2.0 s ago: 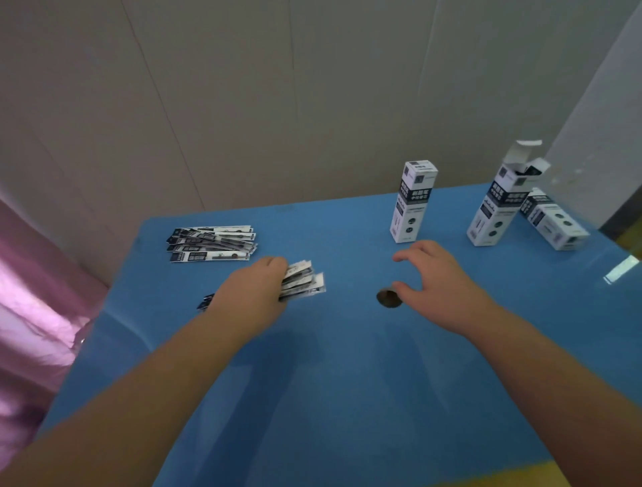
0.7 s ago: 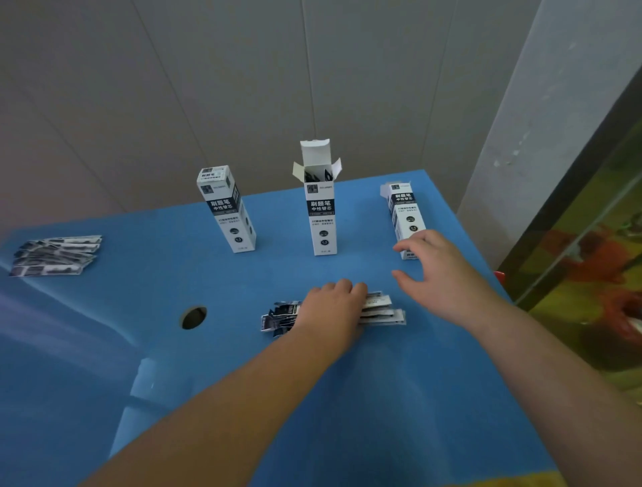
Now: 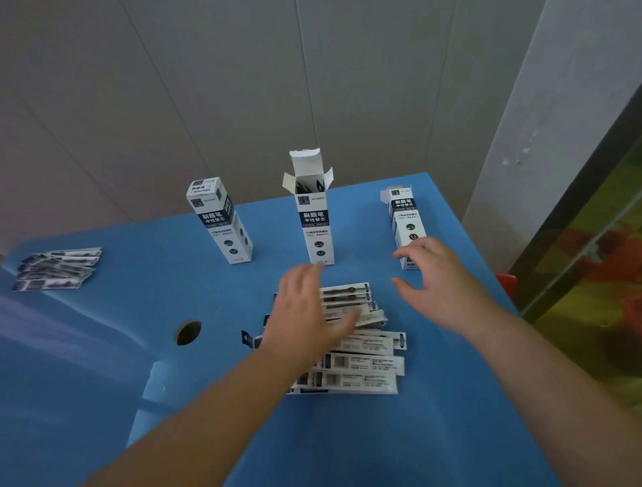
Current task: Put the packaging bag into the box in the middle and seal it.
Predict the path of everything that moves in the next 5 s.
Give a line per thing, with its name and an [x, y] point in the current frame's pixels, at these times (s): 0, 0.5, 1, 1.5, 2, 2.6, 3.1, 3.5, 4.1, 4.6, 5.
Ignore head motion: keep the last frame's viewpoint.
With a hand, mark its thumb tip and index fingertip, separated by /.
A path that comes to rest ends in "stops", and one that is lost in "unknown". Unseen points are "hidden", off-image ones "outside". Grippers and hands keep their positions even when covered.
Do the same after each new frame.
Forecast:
open black-and-white refill box: [314, 219] [314, 214] [261, 246] [234, 293] [243, 304] [250, 305] [257, 307] [255, 306] [251, 305] [250, 312] [250, 312]
pair of pen refill packets: hidden hidden hidden [324, 292] [328, 292] [338, 217] [291, 217] [267, 240] hidden hidden hidden
left hand: [360, 308]/[323, 261] [334, 228]/[310, 203] [286, 254]/[257, 233] [264, 308]/[231, 291] [272, 316]/[238, 292] [277, 324]/[247, 295] [281, 328]/[254, 296] [281, 328]/[254, 297] [277, 330]/[248, 297] [276, 332]/[247, 307] [277, 334]/[247, 311]
right hand: [393, 279]/[394, 256] [377, 281]/[374, 256] [326, 305]/[329, 296] [322, 293]/[332, 299] [328, 294]/[342, 301] [311, 233]/[307, 243] [261, 250]/[256, 253] [242, 268]/[250, 270] [263, 250]/[263, 258] [333, 320]/[339, 314] [328, 324]/[340, 318]

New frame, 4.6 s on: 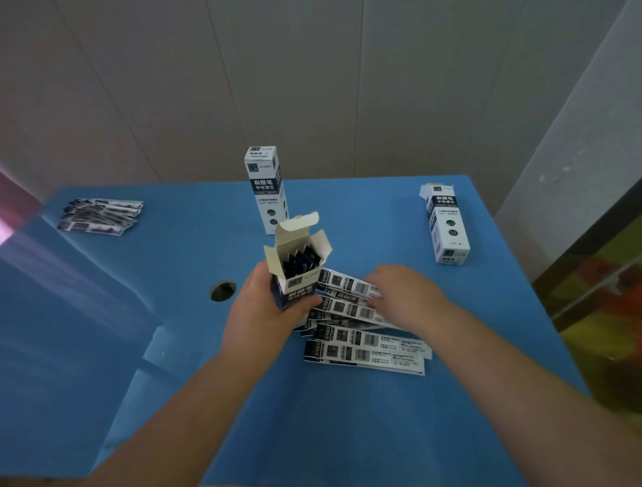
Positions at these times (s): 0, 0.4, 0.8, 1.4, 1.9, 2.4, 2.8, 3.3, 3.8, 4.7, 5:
pair of pen refill packets: [369, 292] [369, 292] [375, 286] [391, 227] [385, 174] [334, 222] [326, 229] hidden hidden hidden hidden
pair of pen refill packets: hidden hidden hidden hidden hidden hidden hidden hidden [368, 292] [381, 270] [393, 245]
right hand: [367, 299]/[372, 295] [362, 302]/[375, 298] [373, 298]/[381, 293] [374, 255]/[377, 249] [331, 204]/[337, 210] [296, 257]/[297, 237] [297, 253]/[311, 231] [340, 216]/[341, 212] [362, 298]/[374, 297] [373, 274]/[392, 280] [379, 257]/[383, 257]

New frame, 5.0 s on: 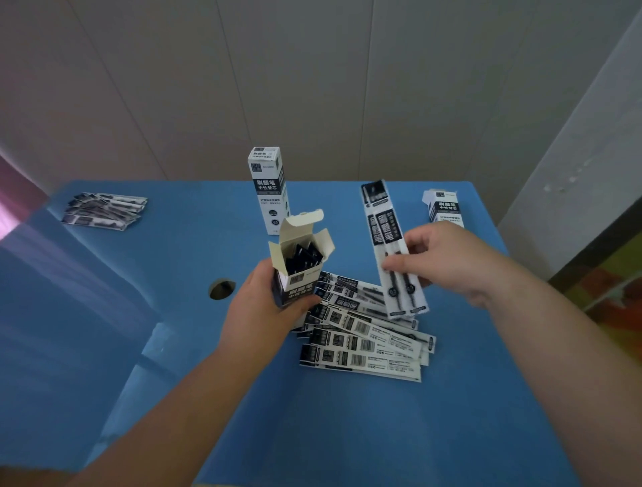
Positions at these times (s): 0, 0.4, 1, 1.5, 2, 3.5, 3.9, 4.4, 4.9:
pair of pen refill packets: [393, 249] [383, 183] [327, 214] [325, 228] hidden hidden hidden hidden hidden
pair of pen refill packets: hidden hidden hidden hidden hidden [362, 284] [391, 220] [360, 197] [333, 209]
right hand: [378, 261]/[382, 261] [355, 214]/[353, 205] [303, 246]/[315, 239] [302, 237]/[319, 241] [315, 254]/[309, 268] [375, 284]/[374, 293] [375, 228]/[379, 227] [343, 206]/[345, 201] [322, 214]/[324, 215]

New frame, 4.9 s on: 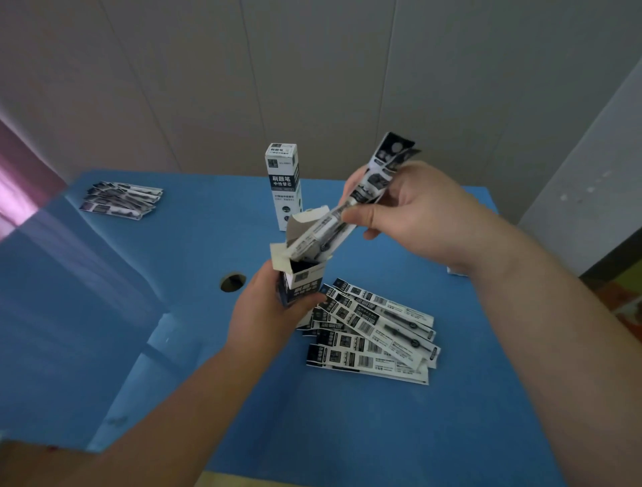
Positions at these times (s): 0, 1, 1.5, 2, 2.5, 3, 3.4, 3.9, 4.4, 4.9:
pair of pen refill packets: [351, 206] [325, 235] hidden hidden hidden hidden hidden hidden hidden hidden
pair of pen refill packets: hidden hidden hidden hidden [365, 318] [392, 311] [403, 249] [378, 165] [326, 232] [319, 243]
left hand: [328, 296]/[304, 262] [330, 293]/[310, 264] [330, 296]/[312, 266] [329, 292]/[308, 262] [326, 293]/[307, 265] [324, 292]/[304, 268] [324, 293]/[304, 266] [328, 299]/[309, 271] [329, 299]/[309, 266] [331, 300]/[313, 272]
right hand: [340, 211]/[342, 212] [304, 245]/[311, 246] [313, 256]/[304, 271] [360, 296]/[374, 276] [371, 321]/[375, 321] [384, 305]/[378, 304] [391, 253]/[391, 250] [357, 180]/[356, 174] [312, 254]/[326, 254] [317, 245]/[320, 252]

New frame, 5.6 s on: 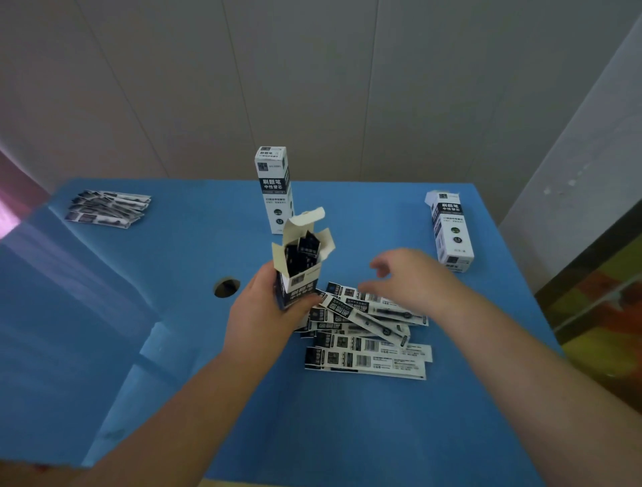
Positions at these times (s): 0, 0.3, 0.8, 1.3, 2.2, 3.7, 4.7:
pair of pen refill packets: [369, 309] [362, 314] [370, 296] [409, 184] [321, 228] hidden hidden
pair of pen refill packets: hidden hidden hidden [367, 318] [367, 318] [363, 319] [384, 267]
right hand: [356, 286]/[372, 266] [362, 323]/[380, 319] [375, 302]/[377, 307] [382, 203]/[383, 195] [305, 242]/[303, 238] [360, 337]/[366, 319] [382, 280]/[385, 281]

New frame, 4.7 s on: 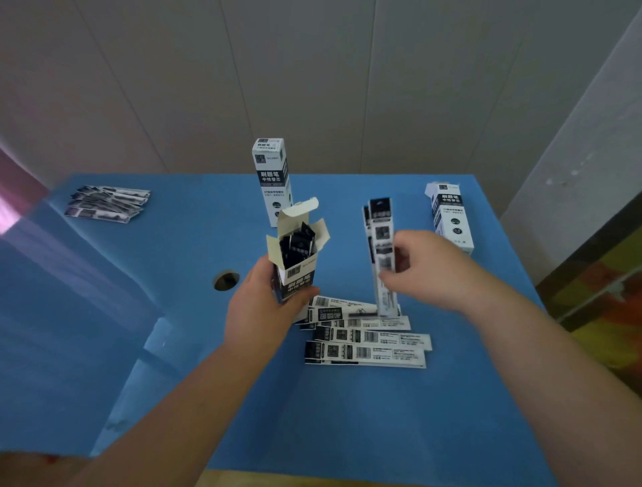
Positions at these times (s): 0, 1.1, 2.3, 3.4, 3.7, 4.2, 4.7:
pair of pen refill packets: [382, 257] [349, 155] [305, 236] hidden hidden hidden hidden
right hand: [381, 271]/[384, 272] [335, 182]/[338, 189] [303, 246]/[320, 256] [312, 239]/[314, 246] [302, 249]/[309, 255] [310, 236]/[316, 224] [317, 238]/[309, 253]

